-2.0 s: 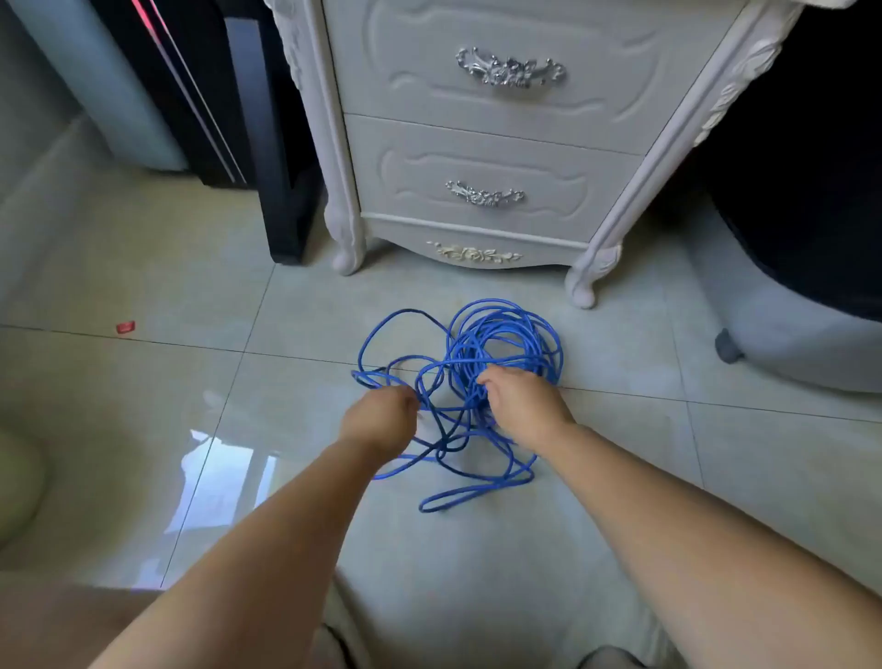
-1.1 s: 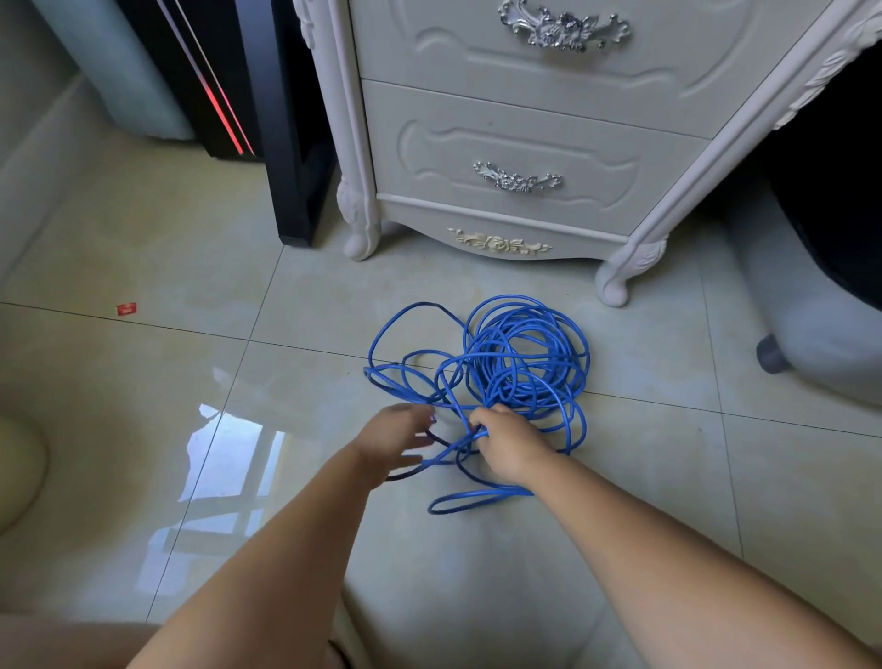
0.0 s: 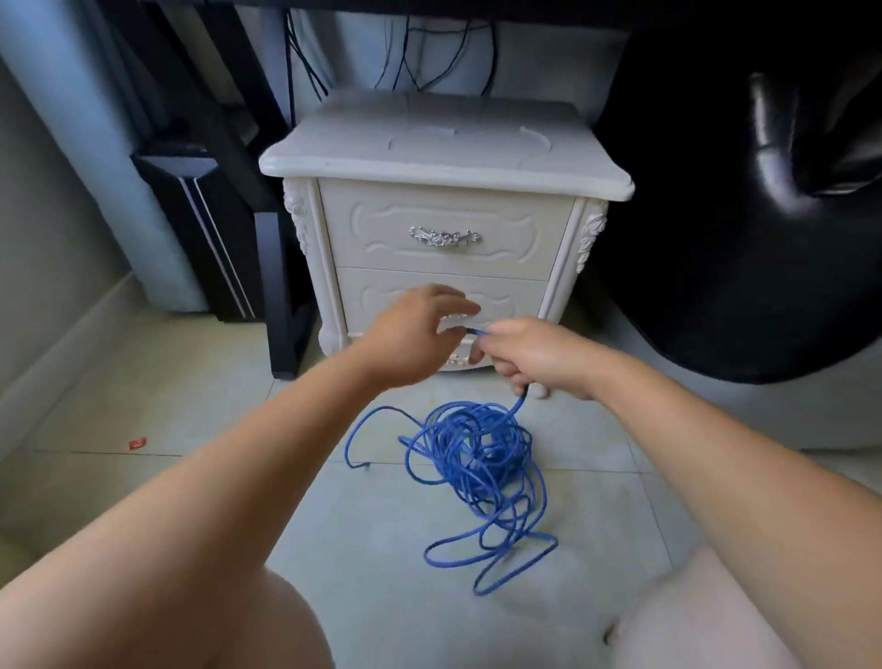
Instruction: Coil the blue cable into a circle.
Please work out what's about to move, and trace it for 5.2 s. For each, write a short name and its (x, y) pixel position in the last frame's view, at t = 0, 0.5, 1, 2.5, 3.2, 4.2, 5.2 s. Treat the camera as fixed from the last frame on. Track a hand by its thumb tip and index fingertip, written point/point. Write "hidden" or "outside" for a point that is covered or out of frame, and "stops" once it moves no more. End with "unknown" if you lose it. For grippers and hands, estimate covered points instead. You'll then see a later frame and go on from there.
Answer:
blue cable: (475, 459) (487, 453) (492, 443) (494, 429) (498, 429) (499, 425) (491, 417)
left hand: (459, 323)/(476, 315) (427, 296)/(443, 313) (487, 287)/(489, 321) (484, 270)/(481, 308) (472, 271)/(471, 304) (494, 283)/(490, 310) (485, 261)/(488, 291)
right hand: (476, 342)/(473, 361) (496, 334)/(488, 347) (504, 287)/(489, 290) (490, 297)/(476, 263) (492, 293)/(469, 309) (488, 263)/(488, 299) (491, 268)/(505, 286)

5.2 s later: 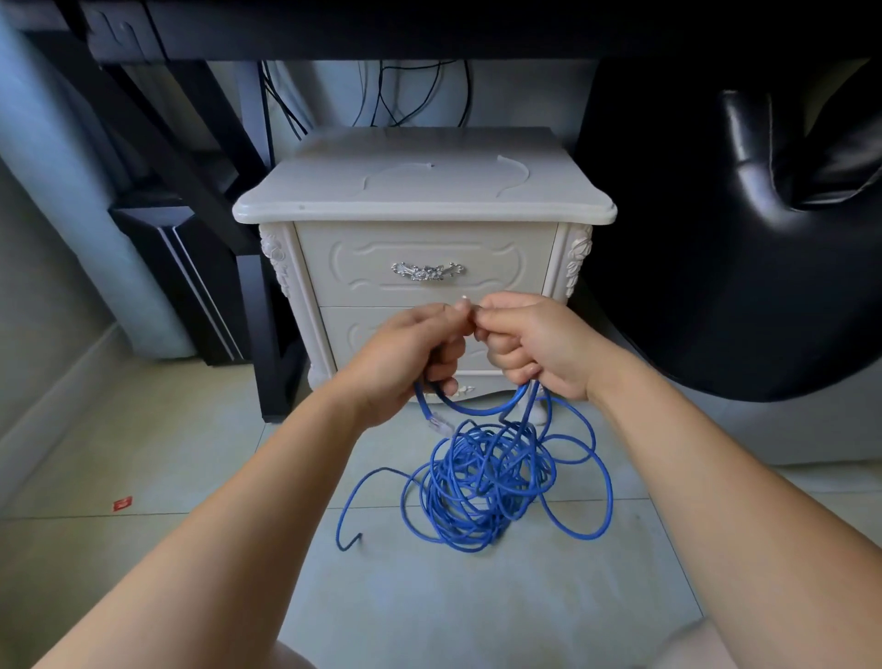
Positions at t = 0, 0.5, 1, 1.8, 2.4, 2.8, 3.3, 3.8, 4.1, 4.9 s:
blue cable: (482, 472) (468, 465) (472, 472) (445, 467) (450, 466) (453, 476) (450, 475) (454, 465) (458, 470) (443, 497)
left hand: (465, 303)/(469, 335) (430, 287)/(430, 322) (451, 303)/(457, 339) (397, 270)/(399, 313) (420, 271)/(446, 298) (476, 309)/(468, 334) (449, 301)/(445, 326) (454, 385)/(486, 343) (474, 394)/(472, 393) (477, 363)/(471, 347)
right hand: (472, 308)/(487, 328) (479, 325)/(476, 351) (467, 315)/(471, 342) (460, 363)/(458, 347) (476, 303)/(457, 285) (470, 329)/(443, 287) (465, 324)/(446, 297) (508, 282)/(507, 308) (534, 288)/(534, 316) (486, 327)/(471, 365)

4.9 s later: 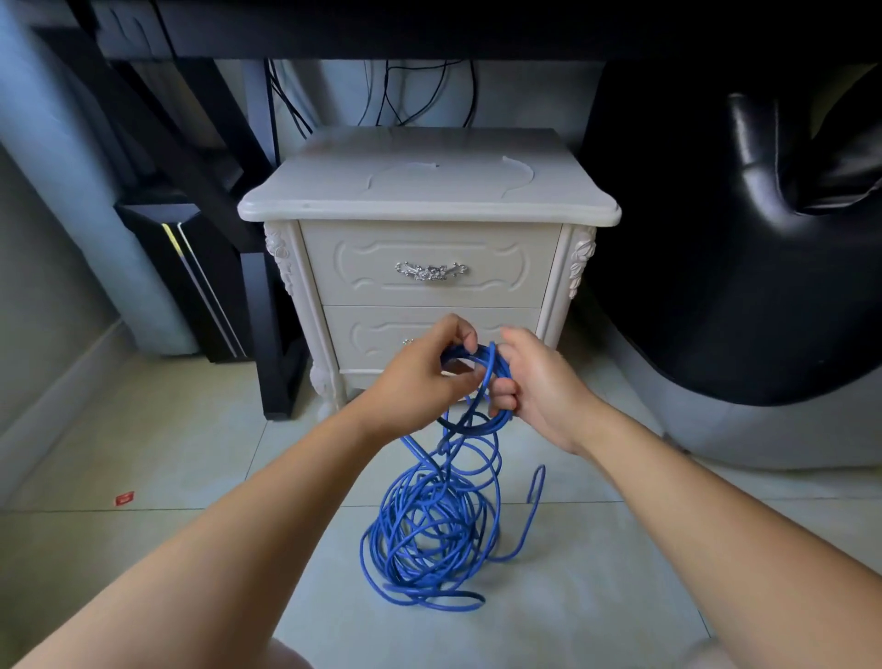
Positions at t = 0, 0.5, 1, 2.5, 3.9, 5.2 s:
blue cable: (444, 497) (443, 492) (441, 495) (468, 526) stops
left hand: (480, 363)/(474, 347) (423, 305)/(432, 312) (425, 315)/(444, 324) (454, 287)/(449, 340) (452, 296)/(456, 327) (452, 294)/(450, 325)
right hand: (489, 327)/(474, 365) (516, 377)/(524, 403) (486, 311)/(477, 325) (465, 308)/(468, 320) (466, 317)/(447, 293) (461, 317)/(458, 332)

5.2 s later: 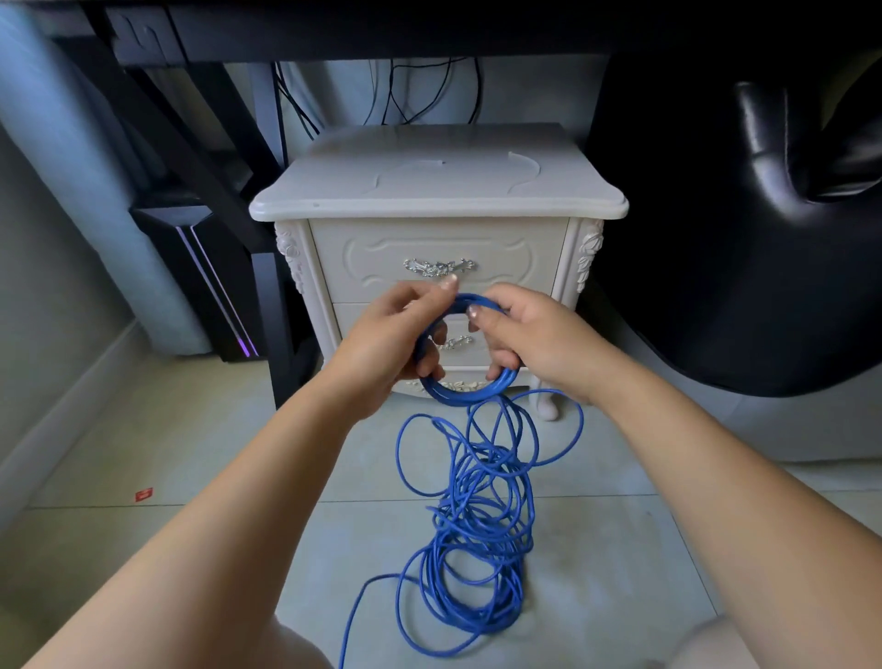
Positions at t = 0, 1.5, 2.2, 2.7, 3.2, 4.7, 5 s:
blue cable: (480, 508) (472, 491) (477, 509) (481, 500) (491, 497) (484, 513) (473, 510)
left hand: (461, 288)/(460, 318) (408, 254)/(419, 297) (467, 282)/(461, 324) (425, 232)/(451, 286) (518, 438)/(506, 425) (485, 350)/(479, 372) (476, 336)/(455, 358)
right hand: (470, 311)/(467, 325) (485, 289)/(475, 324) (466, 311)/(464, 326) (503, 280)/(489, 292) (563, 262)/(543, 272) (497, 362)/(479, 364) (485, 368)/(471, 361)

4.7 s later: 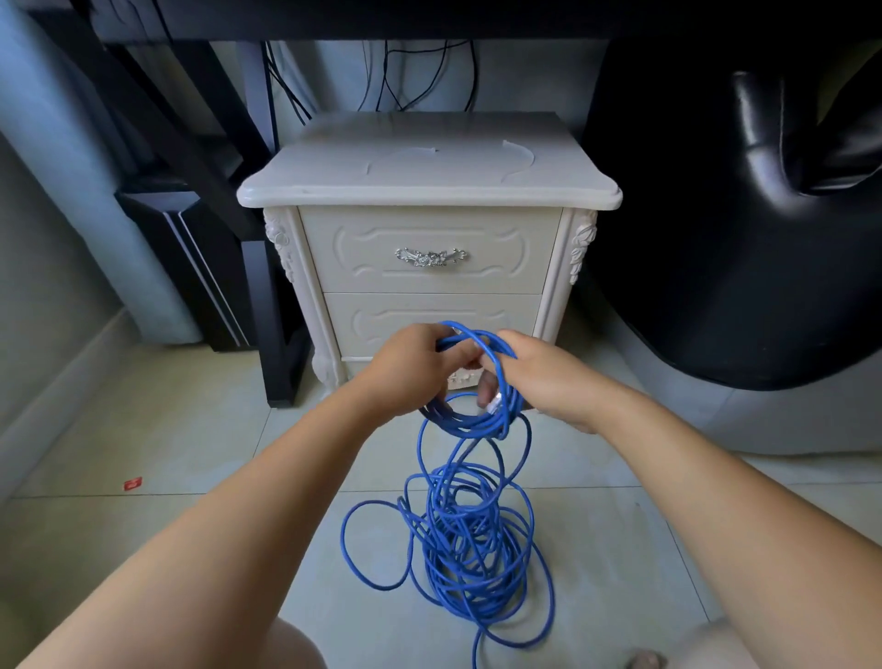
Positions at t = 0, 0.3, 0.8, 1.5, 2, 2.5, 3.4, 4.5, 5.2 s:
blue cable: (470, 503) (459, 500) (448, 498) (463, 506) (457, 495) (514, 493) (476, 496) (512, 507) (485, 492)
left hand: (474, 340)/(468, 363) (464, 326)/(444, 347) (442, 287)/(420, 323) (467, 307)/(443, 325) (429, 248)/(424, 293) (407, 245)/(410, 288) (414, 278)/(424, 313) (481, 287)/(472, 350) (398, 262)/(408, 301)
right hand: (486, 352)/(467, 354) (473, 359)/(459, 351) (451, 350)/(439, 344) (443, 322)/(451, 327) (429, 375)/(444, 395) (486, 271)/(454, 305) (460, 286)/(467, 328) (485, 332)/(482, 320) (456, 339)/(458, 340)

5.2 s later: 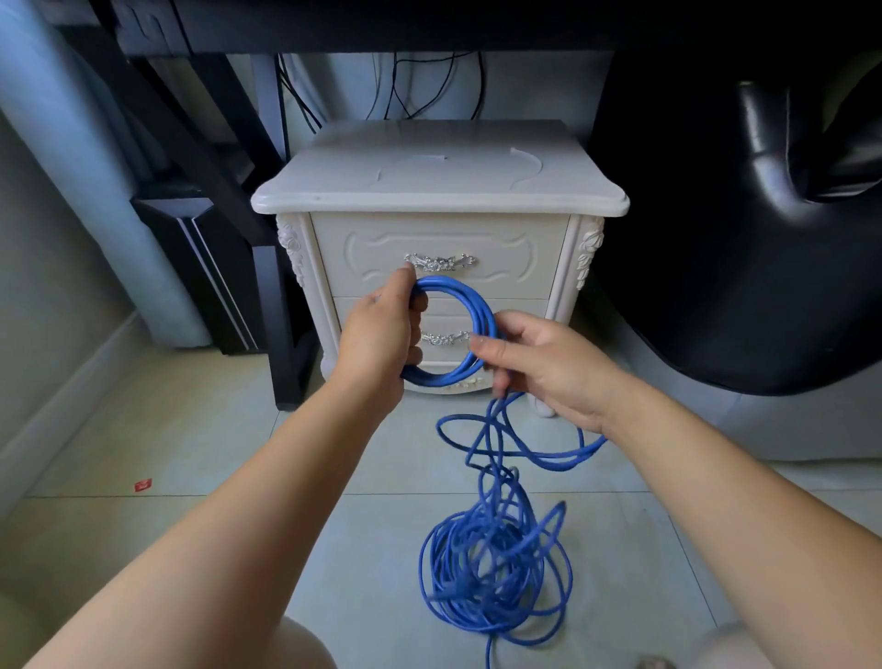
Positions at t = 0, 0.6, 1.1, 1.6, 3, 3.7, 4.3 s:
blue cable: (496, 494) (498, 480) (509, 484) (519, 489) (511, 438) (517, 449) (521, 444)
left hand: (412, 268)/(421, 306) (457, 291)/(476, 304) (452, 311)/(461, 304) (498, 280)/(497, 324) (464, 354)/(476, 341) (545, 440)/(501, 414) (494, 413)/(490, 398)
right hand: (468, 343)/(469, 344) (513, 277)/(507, 298) (512, 265)/(496, 296) (499, 267)/(492, 308) (563, 274)/(550, 288) (569, 268)/(549, 280) (612, 259)/(586, 278)

